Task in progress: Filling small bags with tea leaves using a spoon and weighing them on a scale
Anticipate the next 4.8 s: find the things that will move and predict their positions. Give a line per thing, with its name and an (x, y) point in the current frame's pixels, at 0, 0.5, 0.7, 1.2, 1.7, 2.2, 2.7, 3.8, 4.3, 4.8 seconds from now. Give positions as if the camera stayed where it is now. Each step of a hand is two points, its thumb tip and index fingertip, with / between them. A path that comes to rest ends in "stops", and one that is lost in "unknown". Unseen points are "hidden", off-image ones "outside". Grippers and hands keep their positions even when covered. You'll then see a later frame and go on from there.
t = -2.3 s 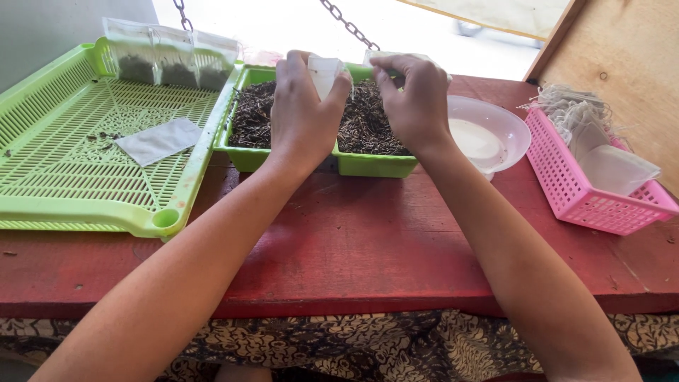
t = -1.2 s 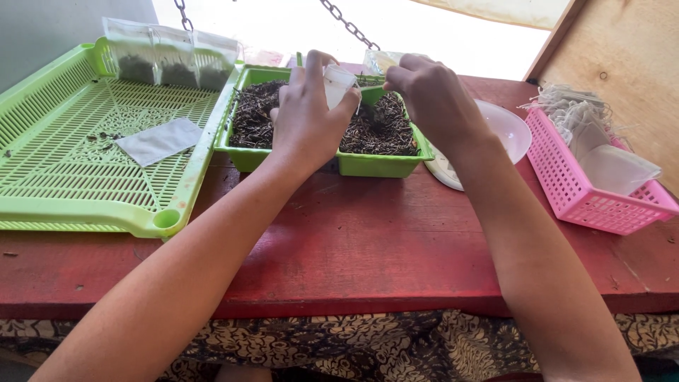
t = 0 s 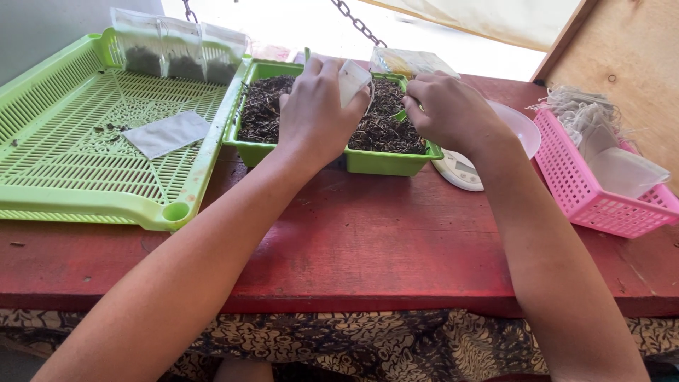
small white drawstring tea bag: (353, 82) (354, 88) (356, 91) (363, 100) (367, 106) (377, 111) (377, 91) (368, 75) (354, 78) (367, 80)
green plastic spoon: (400, 115) (405, 106) (408, 106) (412, 100) (410, 99) (408, 98) (403, 79) (414, 25) (409, 83) (398, 111)
left hand: (368, 85)/(343, 68) (367, 97)/(350, 78) (368, 101)/(347, 81) (375, 114)/(354, 84) (375, 123)/(362, 112) (386, 128)/(375, 90) (401, 111)/(367, 52) (381, 75)/(374, 76) (373, 60)/(359, 62) (372, 57)/(364, 69)
right hand: (407, 101)/(421, 114) (430, 86)/(435, 99) (434, 87)/(443, 100) (445, 82)/(450, 95) (439, 81)/(443, 91) (419, 86)/(423, 93) (412, 71)/(416, 72) (460, 10)/(458, 7) (432, 68)/(435, 64) (421, 93)/(423, 96)

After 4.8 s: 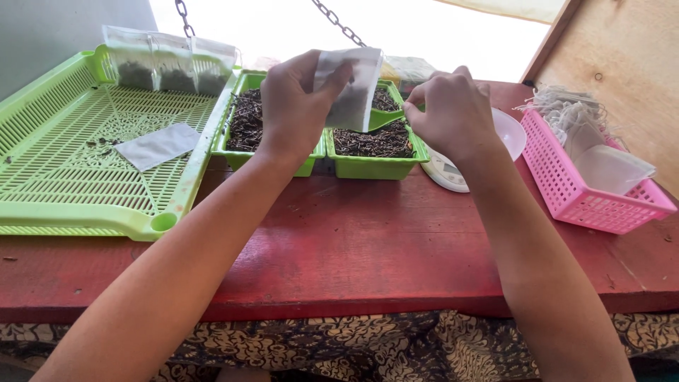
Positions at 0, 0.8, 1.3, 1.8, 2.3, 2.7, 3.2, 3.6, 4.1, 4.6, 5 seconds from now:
small white drawstring tea bag: (350, 89) (358, 90) (375, 80) (376, 48) (374, 43) (377, 43) (369, 60) (361, 74) (356, 81) (357, 84) (376, 72)
green plastic spoon: (384, 118) (368, 127) stops
left hand: (353, 68)/(346, 78) (357, 76)/(352, 86) (371, 83)/(359, 96) (368, 85)/(357, 71) (367, 87)/(359, 87) (371, 78)/(364, 87) (364, 84)/(359, 86) (369, 75)/(365, 74) (359, 77)/(359, 71) (355, 79)/(350, 83) (355, 84)/(360, 88)
right hand: (406, 100)/(409, 102) (372, 86)/(374, 92) (388, 61)/(408, 88) (376, 87)/(372, 81) (375, 90)/(371, 96) (378, 89)/(371, 88) (375, 82)/(372, 81) (365, 92)/(363, 89) (365, 87)/(369, 90) (362, 87)/(364, 91) (380, 76)/(372, 64)

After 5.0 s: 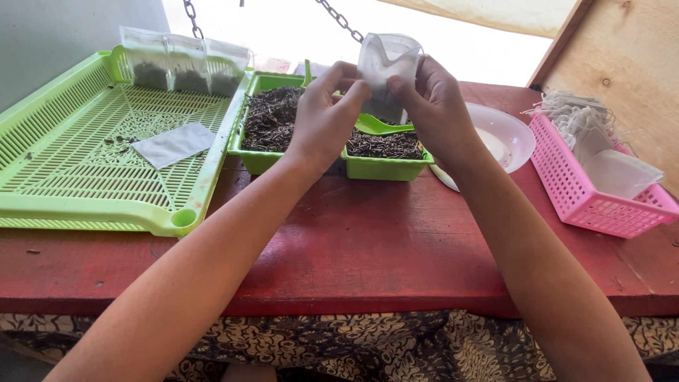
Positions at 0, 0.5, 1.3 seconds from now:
left hand: (367, 86)/(371, 90) (388, 88)/(376, 93) (376, 73)/(373, 82)
right hand: (391, 79)/(383, 66) (398, 73)/(405, 69) (388, 79)/(388, 70)

